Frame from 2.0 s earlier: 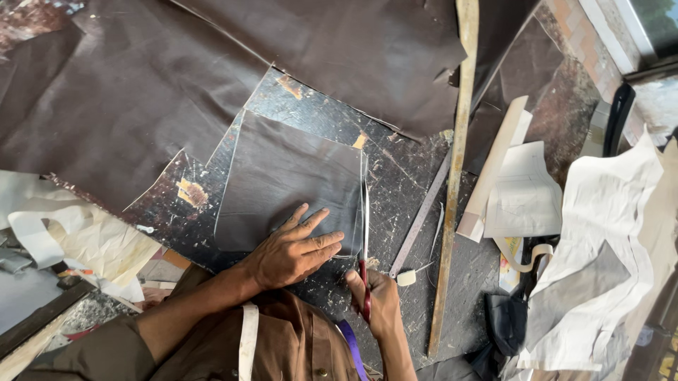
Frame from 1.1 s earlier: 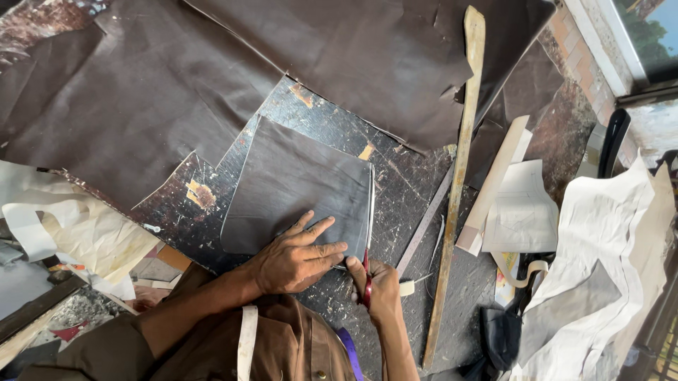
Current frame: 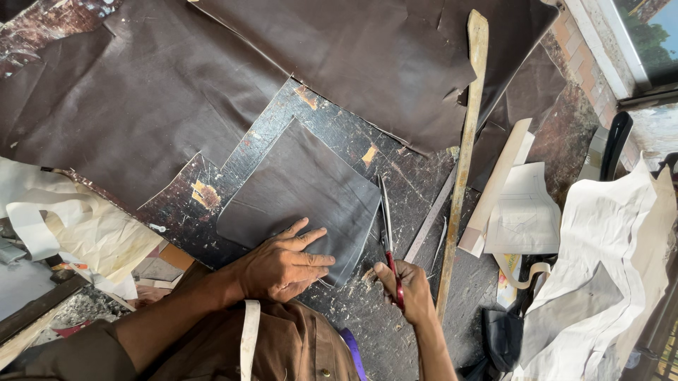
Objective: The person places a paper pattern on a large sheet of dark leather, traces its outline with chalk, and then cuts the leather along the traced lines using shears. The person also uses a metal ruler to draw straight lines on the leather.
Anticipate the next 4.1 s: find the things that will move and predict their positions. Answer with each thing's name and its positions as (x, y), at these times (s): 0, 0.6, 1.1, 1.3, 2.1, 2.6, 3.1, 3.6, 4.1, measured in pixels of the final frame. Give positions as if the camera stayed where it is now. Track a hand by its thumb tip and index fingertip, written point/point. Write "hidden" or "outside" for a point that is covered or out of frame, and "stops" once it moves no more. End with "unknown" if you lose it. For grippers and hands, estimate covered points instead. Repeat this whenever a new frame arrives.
small dark leather panel: (301, 199) (300, 205) (303, 202) (309, 213) (337, 240) (323, 228) stops
red-handled shears: (389, 254) (433, 270) (471, 296) stops
printed sheet with vest photos: hidden hidden hidden hidden (578, 286) (425, 278) (423, 269) (433, 270) (444, 271)
long beige strip: (519, 283) (519, 283) (519, 283) (519, 283) (546, 285) (324, 275) (350, 281) (357, 283) (368, 194)
black fabric scrap: (501, 337) (501, 337) (508, 334) (504, 335) (512, 344) (518, 350) stops
left hand: (314, 282)/(321, 276) (307, 265)/(314, 255) (327, 182)/(321, 146) (330, 179)/(294, 172) (307, 235)/(296, 201) (302, 242)/(305, 226) (336, 292)/(336, 286) (334, 284)/(335, 277) (318, 199)/(321, 158)
right hand: (380, 266)/(389, 288) (406, 287)/(427, 299) (494, 350)/(511, 350) (519, 338)/(544, 340) (525, 314)/(532, 313) (449, 319)/(458, 311) (454, 305)/(466, 291) (475, 298)/(481, 283) (475, 304)/(486, 290)

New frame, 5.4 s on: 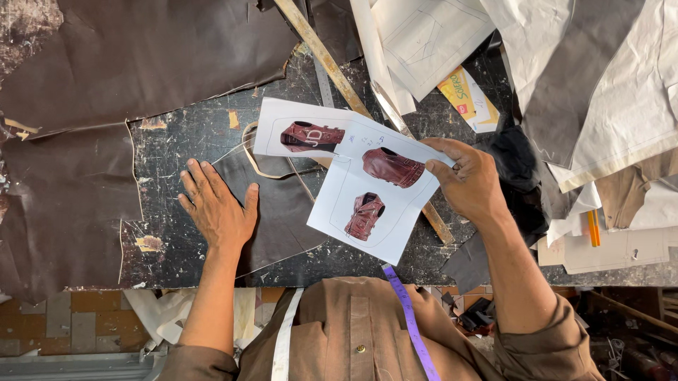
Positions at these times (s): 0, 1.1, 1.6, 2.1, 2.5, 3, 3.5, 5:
printed sheet with vest photos: (360, 175) (358, 180) (369, 177) (354, 139) (266, 42) stops
metal ruler: (323, 85) (323, 85) (323, 85) (323, 85) (323, 85) (323, 85) (361, 183) (298, 208)
long beige strip: (260, 169) (306, 163) (292, 101) (321, 139) (342, 160) (333, 152) (331, 179) (319, 140)
left hand: (256, 180)/(201, 158) (300, 165)/(243, 136) (309, 152)/(281, 118) (254, 221)/(223, 191) (255, 224)/(226, 193) (263, 217)/(245, 189) (290, 225)/(289, 191) (310, 210)/(276, 155)
right hand: (427, 163)/(424, 144) (427, 164)/(424, 144) (434, 165)/(430, 146) (419, 120)/(415, 103) (374, 125)/(381, 107) (360, 186)/(376, 184) (404, 225)/(397, 212) (338, 271)/(346, 254)

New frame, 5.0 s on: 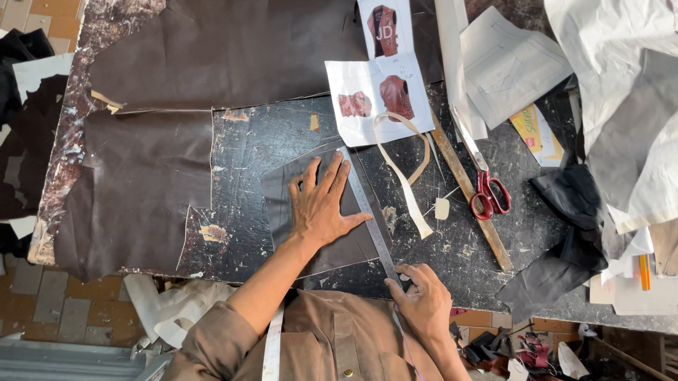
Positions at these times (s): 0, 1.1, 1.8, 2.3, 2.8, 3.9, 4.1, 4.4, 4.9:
white tailor's chalk: (442, 208) (440, 200) (444, 217) (437, 207) (435, 204) (391, 187) (369, 160) (354, 143) (354, 147)
left hand: (369, 221)/(344, 162) (367, 216)/(357, 169) (368, 218)/(356, 170) (368, 216)/(351, 164) stops
right hand: (389, 284)/(398, 269) (435, 197)/(439, 187) (435, 222)/(450, 212) (442, 208)/(448, 210) (440, 207)/(447, 200) (400, 190)/(404, 181) (377, 165)/(381, 155) (360, 148)/(363, 134) (361, 155)/(362, 144)

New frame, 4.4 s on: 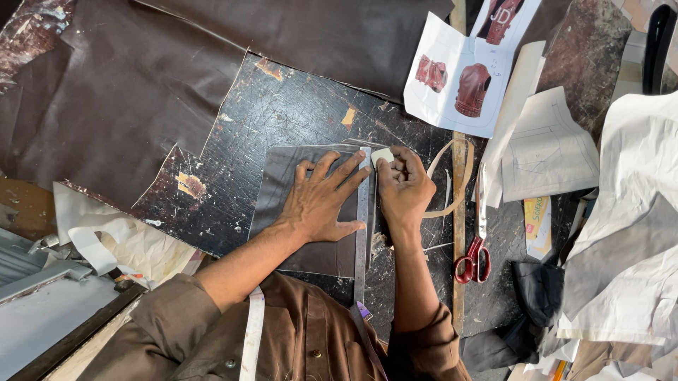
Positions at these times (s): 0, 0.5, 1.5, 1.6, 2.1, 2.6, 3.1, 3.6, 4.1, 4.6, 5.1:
small dark leather panel: (311, 212) (311, 212) (314, 206) (314, 208) (316, 204) (286, 197) stops
metal ruler: (362, 224) (362, 225) (363, 216) (353, 219) (380, 190) (332, 195) (342, 193) stops
white tailor's chalk: (382, 158) (379, 161) hidden hidden hidden (377, 265) (383, 282) (380, 287) (379, 285) (381, 283) (362, 174)
left hand: (358, 230)/(364, 169) (359, 230)/(363, 168) (305, 260)/(315, 254) (305, 258)/(312, 256) (294, 243)/(295, 246) (322, 217)/(314, 163) (349, 211)/(329, 136) (348, 212)/(331, 138) (348, 211)/(331, 138) (350, 211)/(330, 138) (351, 210)/(324, 133)
right hand: (383, 162)/(392, 149) (379, 169)/(385, 158) (351, 292)/(362, 297) (354, 290)/(363, 297) (391, 261)/(390, 253) (360, 263)/(371, 258) (366, 266)/(374, 258) (360, 270)/(369, 263) (360, 270)/(369, 264) (363, 270)/(372, 263) (365, 182)/(364, 170)

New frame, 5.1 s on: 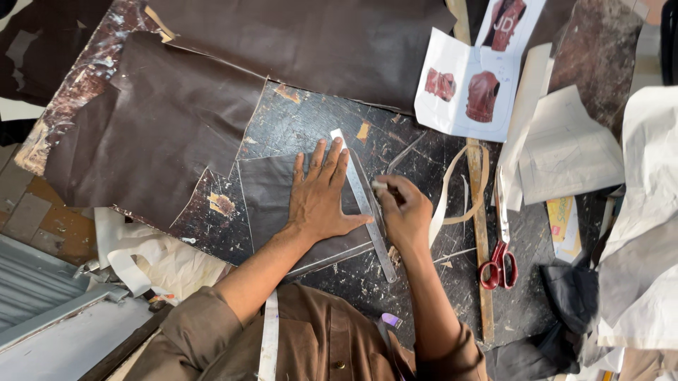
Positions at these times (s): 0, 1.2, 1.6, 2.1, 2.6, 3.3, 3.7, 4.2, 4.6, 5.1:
white tailor's chalk: (379, 185) (369, 188) (421, 266) (411, 275) (402, 283) hidden hidden hidden hidden (390, 180)
left hand: (371, 221)/(341, 149) (373, 219)/(342, 150) (369, 233)/(357, 174) (316, 262)/(318, 261) (321, 240)/(325, 208) (366, 233)/(365, 164) (365, 233)/(367, 169) (365, 232)/(365, 168) (365, 238)/(361, 167) (365, 234)/(362, 162)
right hand: (383, 193)/(381, 181) (370, 190)/(374, 179) (414, 260)/(410, 258) (389, 262)/(398, 266) (380, 276)/(383, 278) (364, 289)/(374, 276) (362, 291)/(372, 277) (361, 291)/(371, 276) (368, 290)/(378, 270) (391, 185)/(395, 174)

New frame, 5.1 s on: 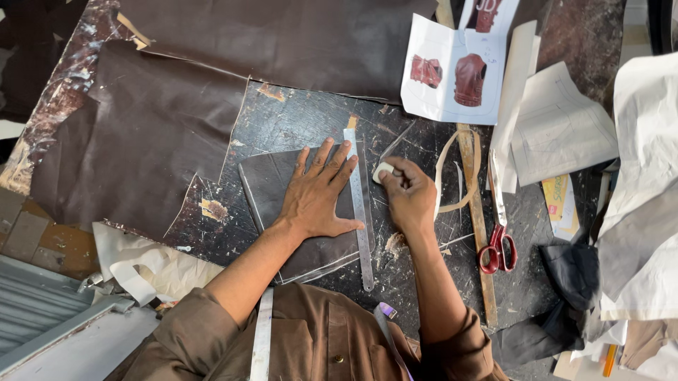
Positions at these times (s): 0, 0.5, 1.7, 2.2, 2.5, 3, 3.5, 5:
small dark leather panel: (305, 214) (305, 214) (307, 201) (297, 195) (288, 197) stops
metal ruler: (358, 210) (359, 209) (362, 193) (376, 210) (347, 204) (340, 200) stops
white tailor's chalk: (382, 171) (372, 158) hidden hidden hidden (369, 270) stops
left hand: (361, 228)/(352, 155) (359, 229)/(355, 155) (332, 266)/(339, 247) (254, 228)/(261, 231) (310, 219)/(313, 186) (340, 216)/(331, 156) (341, 215)/(343, 166) (340, 217)/(329, 152)
right hand: (383, 176)/(386, 165) (376, 159)/(383, 148) (362, 268)/(375, 268) (385, 276)/(387, 277) (357, 263)/(361, 264) (350, 275)/(363, 259) (349, 278)/(359, 256) (349, 277)/(358, 254)

